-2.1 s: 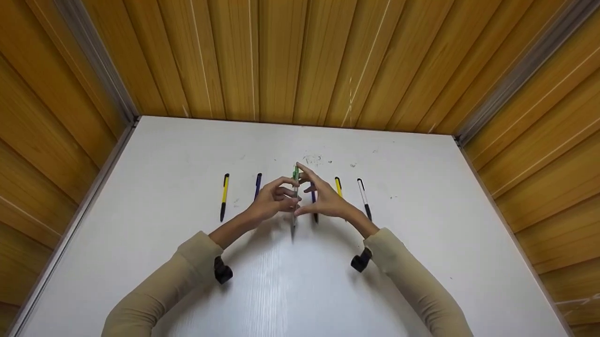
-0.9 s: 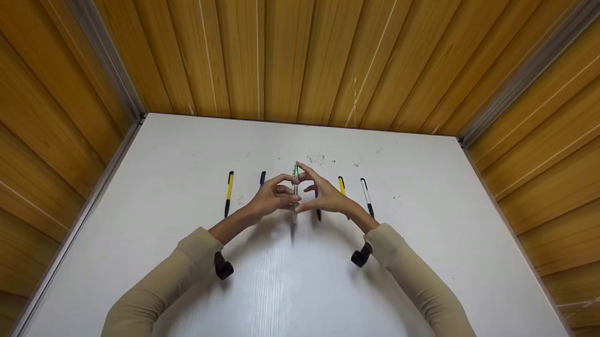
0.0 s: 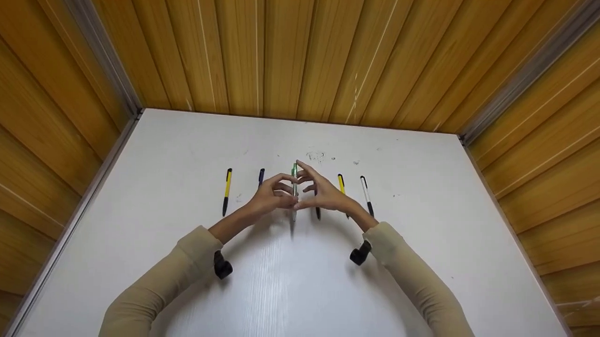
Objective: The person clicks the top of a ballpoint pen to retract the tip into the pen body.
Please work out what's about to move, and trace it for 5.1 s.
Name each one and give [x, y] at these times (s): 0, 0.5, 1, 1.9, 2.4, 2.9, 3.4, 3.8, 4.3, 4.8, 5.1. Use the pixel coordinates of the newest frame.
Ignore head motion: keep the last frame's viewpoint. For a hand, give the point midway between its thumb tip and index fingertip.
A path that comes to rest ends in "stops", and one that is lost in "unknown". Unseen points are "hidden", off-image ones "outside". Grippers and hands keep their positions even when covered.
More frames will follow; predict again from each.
blue pen with black grip: [317, 197] [317, 197] [317, 197] [317, 197] [317, 197] [316, 197] [313, 198] [312, 198] [312, 194] [309, 189] [306, 187]

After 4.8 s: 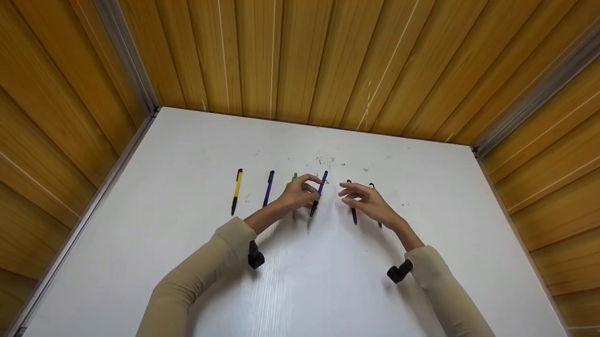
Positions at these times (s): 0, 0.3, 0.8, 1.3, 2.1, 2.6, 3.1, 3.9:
right hand: [347, 196] [343, 194] [338, 194] [329, 196] [326, 194] [321, 196] stops

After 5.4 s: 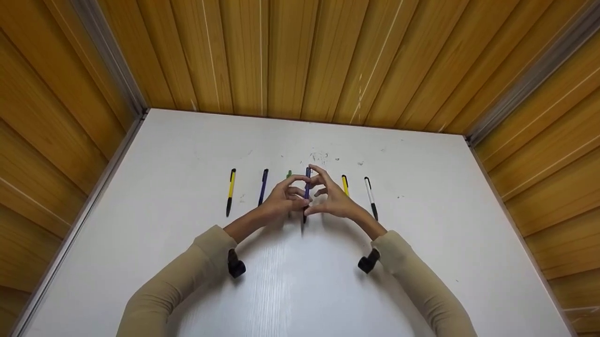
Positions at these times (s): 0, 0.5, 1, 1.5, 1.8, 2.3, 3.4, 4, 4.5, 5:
left hand: [316, 195] [316, 196] [315, 195] [318, 196] [320, 196] [320, 194] [324, 192] [323, 194] [347, 190] [354, 191]
right hand: [313, 191] [312, 193] [312, 191] [316, 191] [318, 191] [319, 190] [340, 194] [349, 194] [360, 194] [369, 195]

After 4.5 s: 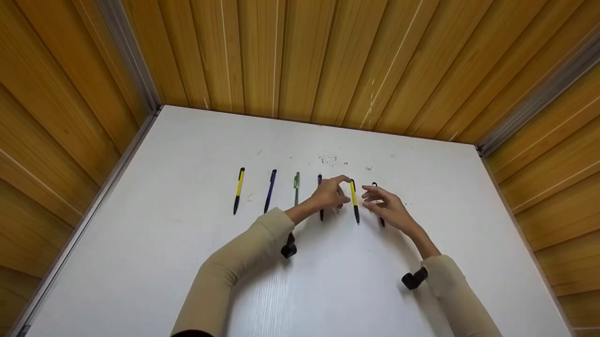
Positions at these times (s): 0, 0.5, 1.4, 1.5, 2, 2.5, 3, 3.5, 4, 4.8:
yellow pen with black grip: [354, 200] [355, 201] [353, 200] [351, 200] [351, 200] [337, 193] [312, 194] [315, 198] stops
left hand: [355, 194] [361, 196] [359, 197] [358, 197] [361, 195] [346, 193] [322, 193] [326, 200] stops
right hand: [368, 199] [377, 200] [390, 205] [390, 206] [397, 210] [391, 209] [369, 204] [338, 199] [324, 200] [323, 200]

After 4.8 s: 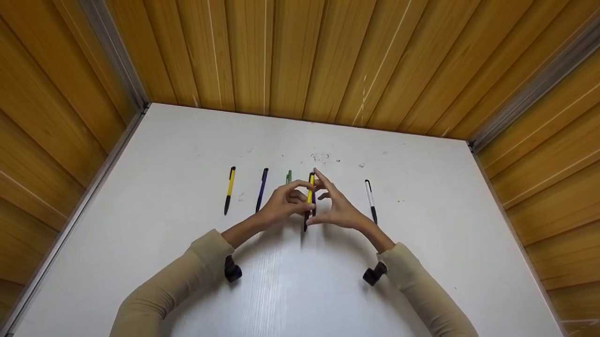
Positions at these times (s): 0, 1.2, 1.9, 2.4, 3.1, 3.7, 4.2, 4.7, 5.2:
yellow pen with black grip: [308, 201] [306, 200] [309, 200] [310, 199] [312, 200] [315, 201] [316, 203] [323, 202] [334, 199]
left hand: [320, 202] [317, 197] [319, 200] [320, 200] [321, 200] [324, 203] [326, 204] [332, 203] [343, 200]
right hand: [315, 198] [313, 198] [315, 198] [313, 199] [316, 199] [319, 199] [321, 201] [328, 199] [340, 197]

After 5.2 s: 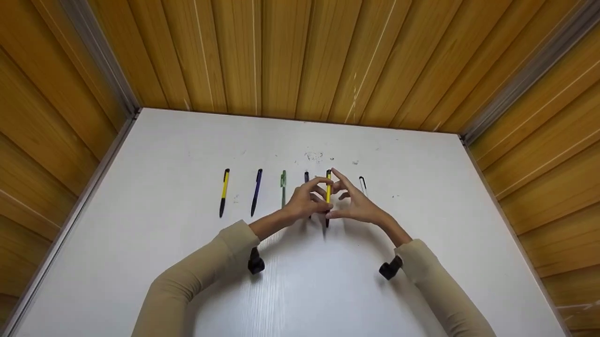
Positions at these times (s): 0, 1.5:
right hand: [334, 194] [385, 201]

